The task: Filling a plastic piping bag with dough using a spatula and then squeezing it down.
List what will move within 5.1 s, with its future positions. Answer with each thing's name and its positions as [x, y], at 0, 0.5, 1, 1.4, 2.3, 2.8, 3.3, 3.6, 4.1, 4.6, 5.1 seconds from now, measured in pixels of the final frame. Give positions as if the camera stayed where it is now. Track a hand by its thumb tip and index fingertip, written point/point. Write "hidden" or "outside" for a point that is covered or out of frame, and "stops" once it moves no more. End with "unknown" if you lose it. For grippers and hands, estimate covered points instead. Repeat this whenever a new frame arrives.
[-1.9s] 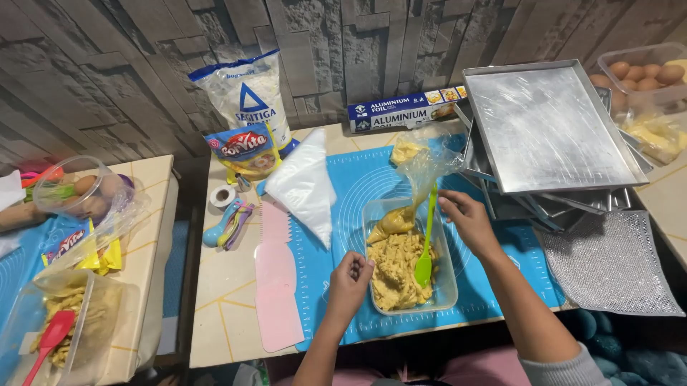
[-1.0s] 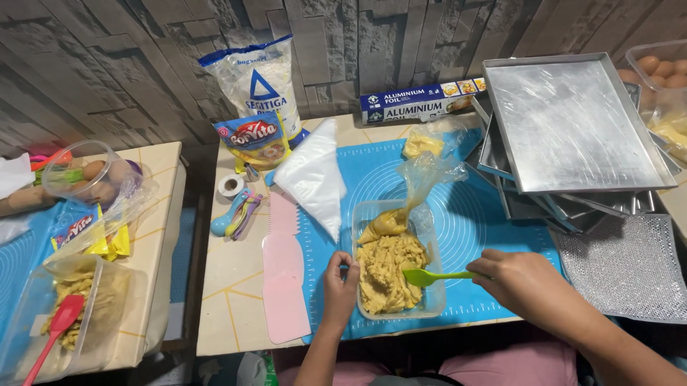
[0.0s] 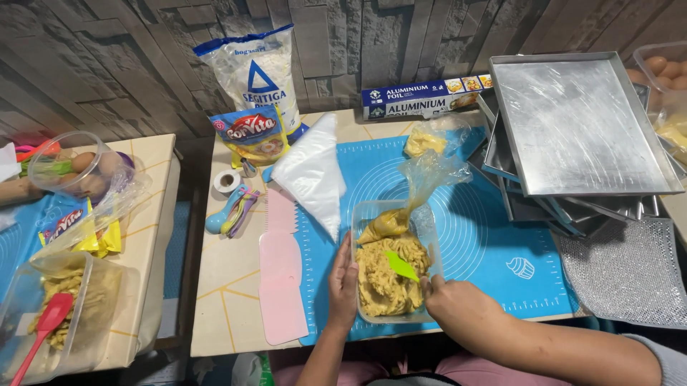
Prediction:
green silicone spatula: [414, 274] [432, 289] [399, 261] [429, 276] [400, 262] [409, 258] [407, 260] [407, 260] [401, 264] [386, 271] [409, 239]
right hand: [456, 300]/[423, 277] [466, 291]/[453, 286] [447, 256]/[442, 267] [461, 264]/[475, 275] [434, 264]/[414, 256] [461, 258]/[450, 250] [450, 259]/[441, 252] [455, 261]/[445, 251] [428, 261]/[421, 257] [403, 269]/[398, 264] [435, 241]/[431, 235]

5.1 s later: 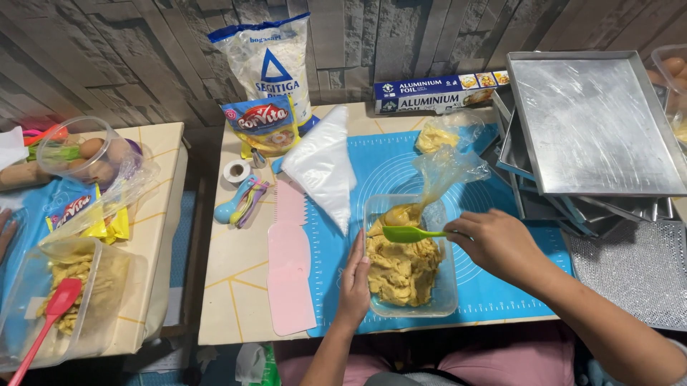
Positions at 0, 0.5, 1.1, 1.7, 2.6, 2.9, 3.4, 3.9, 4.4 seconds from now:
green silicone spatula: [423, 235] [380, 224] [410, 258] [447, 260] [429, 228] [422, 233] [402, 247] [410, 279] [420, 292]
right hand: [450, 237]/[445, 231] [398, 216]/[386, 218] [432, 254]/[418, 253] [459, 255]/[451, 255] [449, 224]/[437, 227] [431, 227]/[424, 229] [424, 247]/[408, 246] [425, 293]/[409, 279] [439, 307]/[420, 292]

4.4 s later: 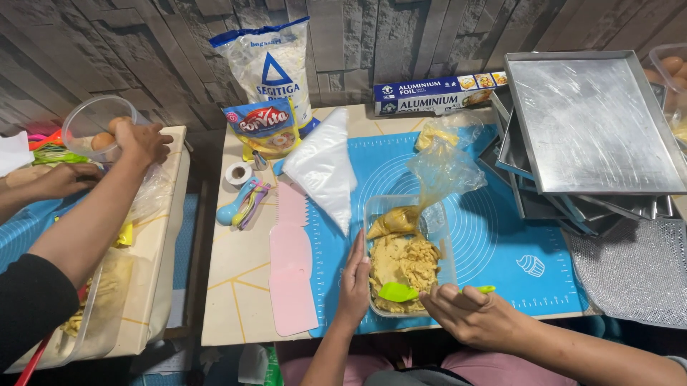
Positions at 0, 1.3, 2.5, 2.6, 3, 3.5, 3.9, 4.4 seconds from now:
green silicone spatula: [421, 293] [445, 242] [411, 218] [403, 223] [405, 263] [435, 218] [430, 233] [441, 259]
clear piping bag with dough: [428, 193] [433, 190] [369, 170] [371, 167] [378, 166] [379, 166] stops
left hand: [365, 257]/[362, 230] [397, 219]/[398, 205] [361, 183]/[353, 161] [363, 182]/[356, 160] [374, 184]/[372, 181] [377, 186]/[376, 197] [383, 188]/[380, 189] [381, 186]/[378, 197]
right hand: [441, 308]/[421, 293] [463, 244]/[463, 251] [429, 213]/[420, 214] [419, 213]/[410, 218] [427, 270]/[411, 270] [455, 220]/[451, 226] [448, 234]/[444, 237] [469, 263]/[453, 262]

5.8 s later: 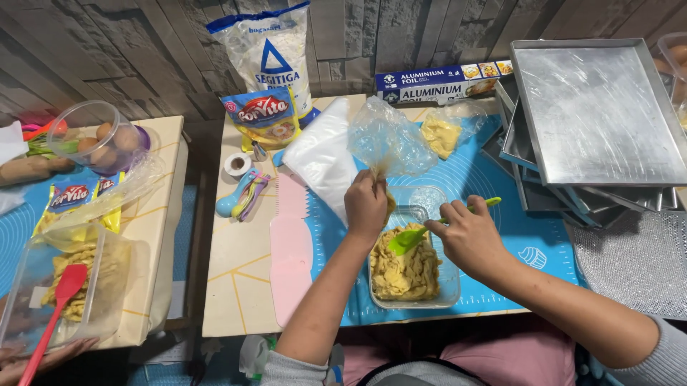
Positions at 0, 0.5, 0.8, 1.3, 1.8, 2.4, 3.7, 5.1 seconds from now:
green silicone spatula: [428, 228] [438, 286] [418, 260] [436, 233] [414, 262] [446, 248] [444, 253] [436, 273]
clear piping bag with dough: [385, 158] [385, 157] [383, 157] [382, 158] [381, 158] [380, 174] [380, 174] [385, 169]
left hand: [380, 178]/[379, 186] [381, 179]/[380, 188] [379, 179]/[378, 190] [379, 179]/[379, 188] [379, 178]/[376, 193] [353, 195]/[330, 177] outside [393, 194]/[390, 192]
right hand: [448, 226]/[433, 226] [450, 287]/[438, 291] [440, 255]/[415, 253] [461, 231]/[439, 228] [429, 260]/[410, 256] [474, 222]/[465, 214] [684, 41]/[672, 59] [481, 272]/[461, 268]

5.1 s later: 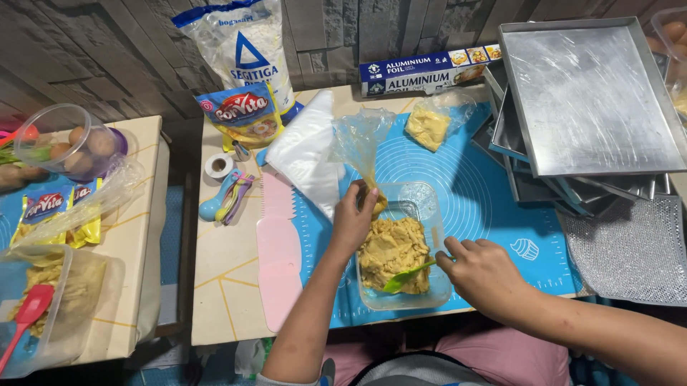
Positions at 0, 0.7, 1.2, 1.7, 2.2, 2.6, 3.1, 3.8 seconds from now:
green silicone spatula: [421, 269] [429, 257] [437, 262] [408, 271] [427, 291] [453, 264] [440, 250] [445, 231]
left hand: [376, 189]/[374, 187] [336, 289]/[341, 249] [36, 246]/[61, 230] [350, 239]/[343, 215] [359, 231]/[351, 203] [359, 231]/[350, 205] stops
right hand: [468, 265]/[448, 261] [473, 255]/[471, 247] [445, 262]/[437, 260] [417, 277]/[413, 273] [442, 299]/[436, 298] [470, 254]/[462, 254] [444, 252]/[437, 246] [466, 218]/[463, 220]

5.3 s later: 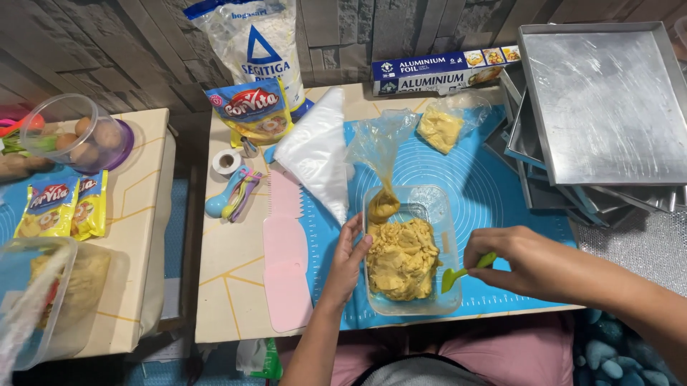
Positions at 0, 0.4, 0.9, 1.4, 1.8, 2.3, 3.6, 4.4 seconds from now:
green silicone spatula: [465, 270] [446, 282] [436, 293] [414, 279] [414, 265] [429, 248] [433, 298] [433, 298]
clear piping bag with dough: [383, 165] [383, 165] [383, 165] [383, 165] [383, 165] [383, 165] [397, 155] [382, 216]
left hand: [370, 236]/[363, 213] [370, 236]/[364, 214] [370, 236]/[363, 215] [369, 235]/[366, 216] [368, 237]/[367, 216] [367, 237]/[366, 216] [399, 170]/[394, 170] [392, 187]/[393, 182]
right hand: [471, 276]/[471, 275] [482, 280]/[481, 296] [486, 307]/[461, 302] [464, 298]/[426, 274] [471, 281]/[439, 263] [476, 258]/[459, 247] [406, 190]/[412, 184] [402, 188]/[403, 175]

